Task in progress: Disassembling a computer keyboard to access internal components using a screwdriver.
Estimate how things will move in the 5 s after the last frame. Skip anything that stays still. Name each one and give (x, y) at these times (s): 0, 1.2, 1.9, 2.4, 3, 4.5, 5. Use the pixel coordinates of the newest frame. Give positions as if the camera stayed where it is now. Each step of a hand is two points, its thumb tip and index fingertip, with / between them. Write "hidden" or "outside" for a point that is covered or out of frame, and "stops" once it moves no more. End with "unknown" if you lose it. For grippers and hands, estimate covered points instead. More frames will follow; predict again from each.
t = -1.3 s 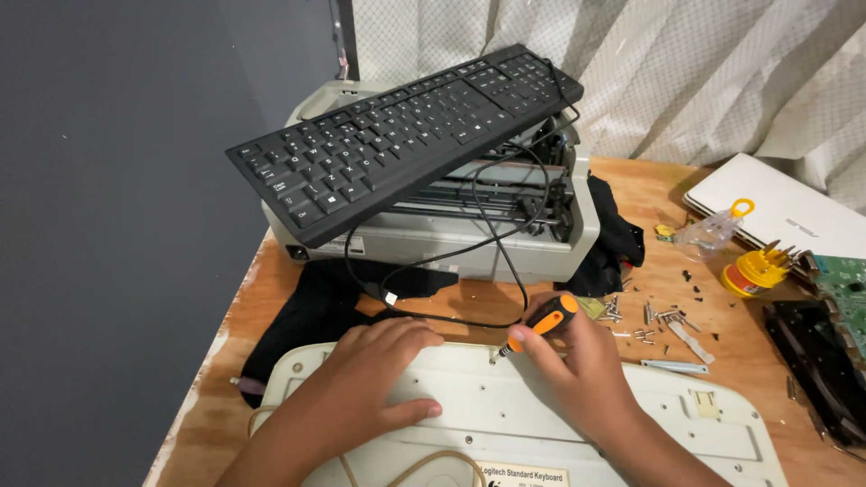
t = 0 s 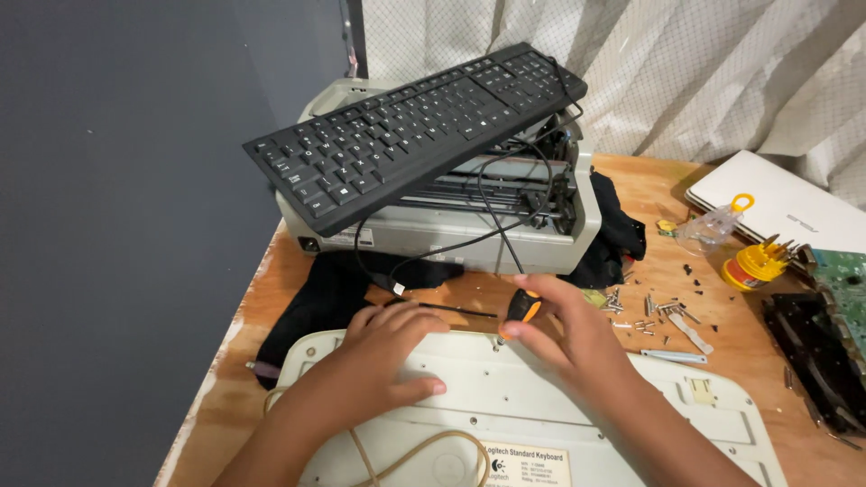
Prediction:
left hand: (440, 388)/(458, 328) (522, 339)/(523, 301) (519, 343)/(518, 308) (518, 341)/(513, 297) (523, 341)/(514, 301) (519, 345)/(512, 311) (521, 342)/(510, 314)
right hand: (510, 329)/(519, 282) (518, 317)/(532, 293) (507, 324)/(518, 296) (513, 322)/(512, 289) (520, 326)/(519, 296) stops

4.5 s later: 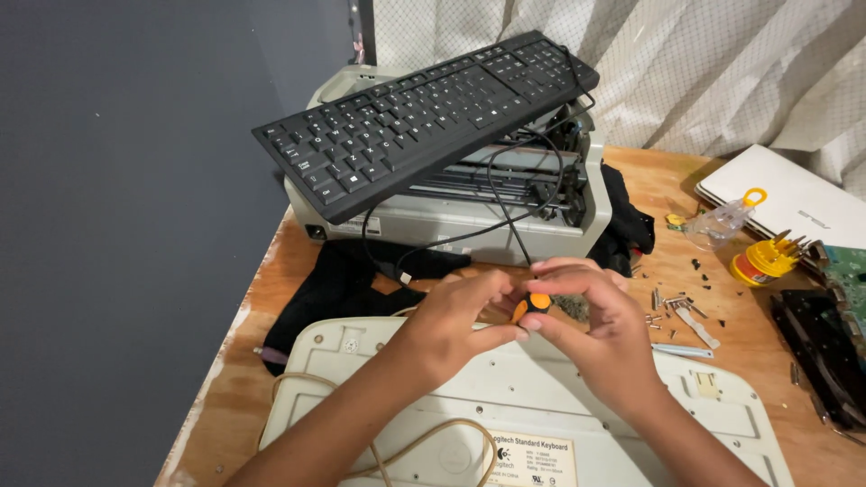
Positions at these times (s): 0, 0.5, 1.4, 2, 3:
left hand: (527, 337)/(520, 303) (528, 334)/(518, 306) (523, 334)/(500, 299) (522, 338)/(504, 306) (527, 336)/(501, 292)

